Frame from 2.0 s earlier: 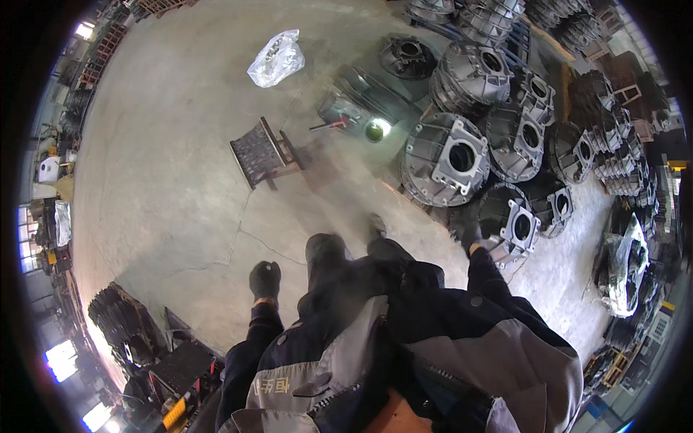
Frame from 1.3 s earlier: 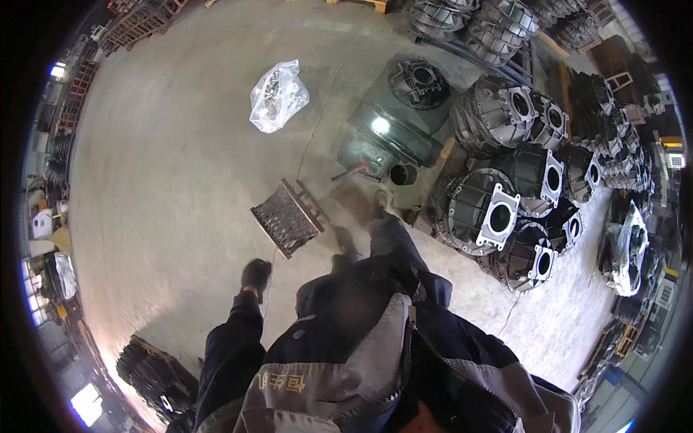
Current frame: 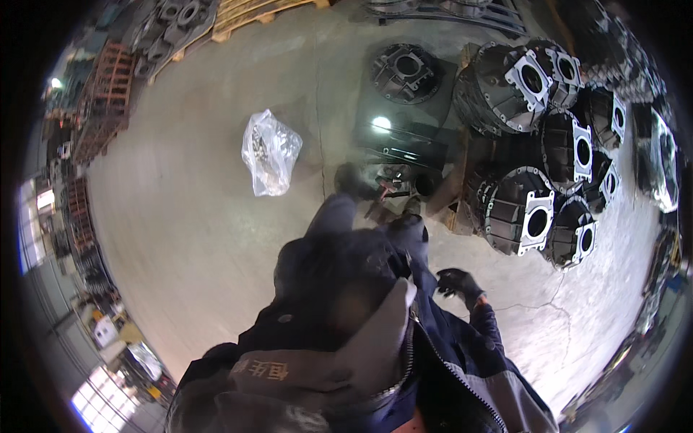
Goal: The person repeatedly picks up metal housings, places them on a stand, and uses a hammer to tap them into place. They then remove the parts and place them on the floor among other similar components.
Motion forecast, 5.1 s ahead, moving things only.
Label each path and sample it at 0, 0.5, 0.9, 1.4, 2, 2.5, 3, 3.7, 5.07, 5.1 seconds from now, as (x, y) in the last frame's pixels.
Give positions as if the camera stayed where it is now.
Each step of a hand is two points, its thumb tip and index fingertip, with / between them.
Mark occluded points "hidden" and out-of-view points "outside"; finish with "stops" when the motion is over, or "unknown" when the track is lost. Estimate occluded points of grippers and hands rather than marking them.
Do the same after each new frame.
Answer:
dark metal bell housing: (405, 73) (405, 73) (405, 73) (404, 75) (398, 84) (405, 114) (408, 149) (403, 137) stops
left hand: (289, 308)/(286, 313) (296, 170)/(292, 169) (394, 120)/(391, 122) (376, 119)/(373, 120) (367, 82)/(361, 77) (393, 113)/(385, 115) (418, 148)/(409, 142) (414, 126)/(403, 122) (396, 105)/(388, 107) (394, 104)/(387, 107)
right hand: (445, 279)/(438, 275) (456, 225)/(453, 224) (427, 121)/(425, 122) (400, 73)/(406, 77) (415, 73)/(414, 82) (424, 135)/(419, 131) (396, 171)/(414, 165) (393, 154)/(402, 152) (397, 172)/(403, 175) (396, 172)/(402, 174)

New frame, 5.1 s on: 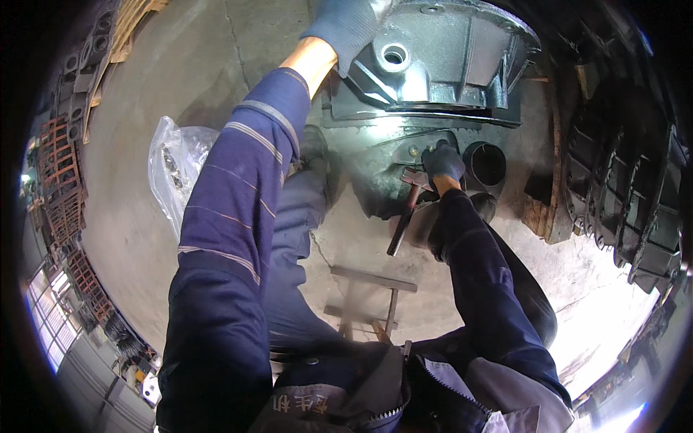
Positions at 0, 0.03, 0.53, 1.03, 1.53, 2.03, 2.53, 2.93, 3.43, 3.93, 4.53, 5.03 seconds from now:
dark metal bell housing: (435, 60) (434, 60) (441, 67) (456, 117) (456, 117) (456, 117) (456, 117) (427, 85) (424, 77) (413, 69) (412, 64) (436, 57)
small brass-lined bushing: hidden hidden (486, 113) (502, 169) (495, 145) (501, 134) (506, 125) (508, 168) (485, 158) (476, 159) (475, 158) (476, 128)
left hand: outside/(378, 4) outside/(376, 7) outside (504, 212)/(525, 182) (493, 175)/(516, 141) (491, 176)/(505, 132) (456, 85)/(458, 62) outside outside outside outside outside
right hand: (427, 147)/(438, 148) (426, 146)/(436, 147) (480, 121)/(485, 115) (500, 227)/(532, 183) (501, 194)/(522, 143) (513, 183)/(524, 141) (514, 175)/(526, 138) (501, 175)/(514, 168) (480, 161)/(490, 154) (471, 159)/(485, 160) (471, 158)/(483, 158) (502, 154)/(509, 146)

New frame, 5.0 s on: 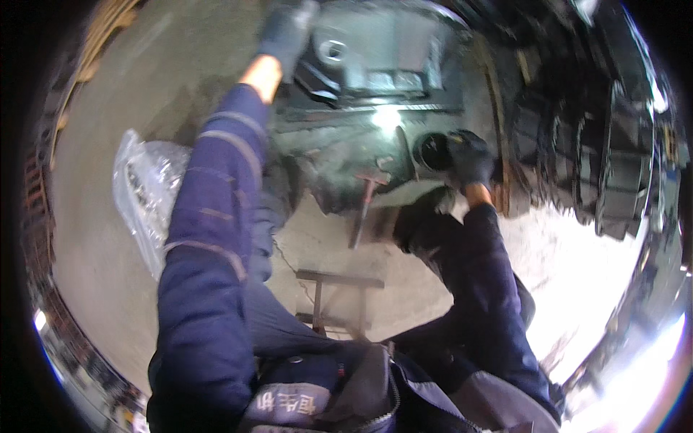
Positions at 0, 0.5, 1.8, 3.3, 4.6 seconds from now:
dark metal bell housing: (377, 52) (361, 53) (344, 55) (375, 50) (369, 52)
red-handled hammer: (365, 205) (365, 205) (365, 205) (365, 205) (450, 53)
small brass-lined bushing: (419, 120) (391, 42) (366, 39) (344, 46) (344, 46)
left hand: (310, 4)/(298, 9) (327, 4)/(324, 18) (330, 4)/(328, 18) (319, 6)/(317, 20) (326, 6)/(322, 18)
right hand: (449, 140)/(455, 132) (386, 58)/(389, 38) (358, 58)/(367, 35) (373, 206)/(385, 202) (430, 145)/(432, 133)

